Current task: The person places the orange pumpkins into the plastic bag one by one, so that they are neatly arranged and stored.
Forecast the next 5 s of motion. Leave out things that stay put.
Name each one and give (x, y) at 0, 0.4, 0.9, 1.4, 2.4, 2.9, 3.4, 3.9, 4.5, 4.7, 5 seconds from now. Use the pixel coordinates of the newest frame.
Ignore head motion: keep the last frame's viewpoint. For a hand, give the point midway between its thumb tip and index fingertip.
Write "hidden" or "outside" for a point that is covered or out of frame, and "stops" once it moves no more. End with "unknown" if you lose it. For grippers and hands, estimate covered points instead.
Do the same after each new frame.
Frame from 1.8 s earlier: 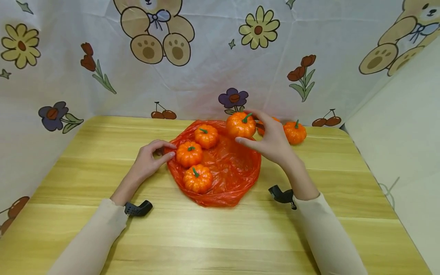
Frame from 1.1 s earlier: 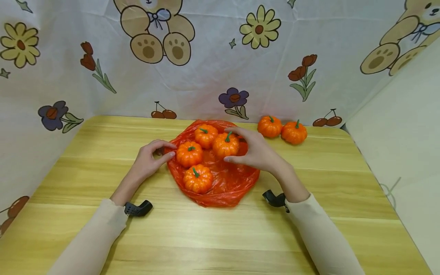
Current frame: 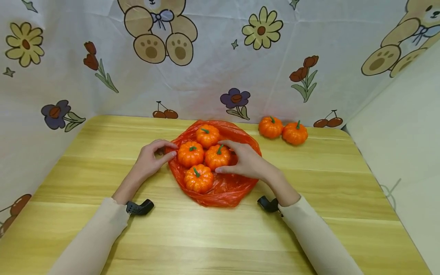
small orange pumpkin: (295, 134) (295, 134) (295, 134) (295, 134) (295, 134) (295, 134) (295, 133) (296, 132) (302, 121) (299, 120) (291, 120)
right hand: (220, 157) (223, 157) (227, 147) (250, 129) (304, 114) (306, 121) (299, 128) (299, 129) (305, 118) (302, 116) (293, 116)

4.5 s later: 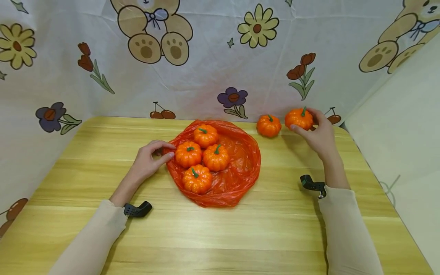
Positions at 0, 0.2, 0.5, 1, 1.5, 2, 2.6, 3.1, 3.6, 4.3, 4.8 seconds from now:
small orange pumpkin: (299, 120) (296, 119) (288, 118) (265, 125) (247, 130) (240, 138) (238, 141) stops
right hand: (303, 116) (300, 114) (291, 115) (267, 122) (250, 128) (242, 135) (239, 140) (239, 143) (239, 143) (267, 119) (282, 117)

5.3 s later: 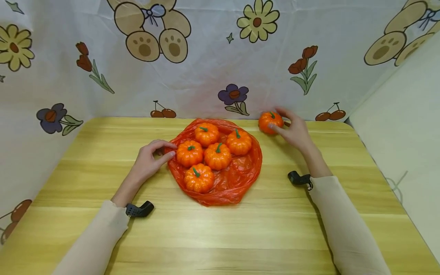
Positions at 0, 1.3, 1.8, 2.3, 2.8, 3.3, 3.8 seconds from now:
small orange pumpkin: (270, 123) (273, 137) (273, 138) (264, 143) (245, 162) (240, 172) (240, 174)
right hand: (275, 117) (276, 136) (275, 137) (267, 141) (247, 161) (242, 171) (240, 176)

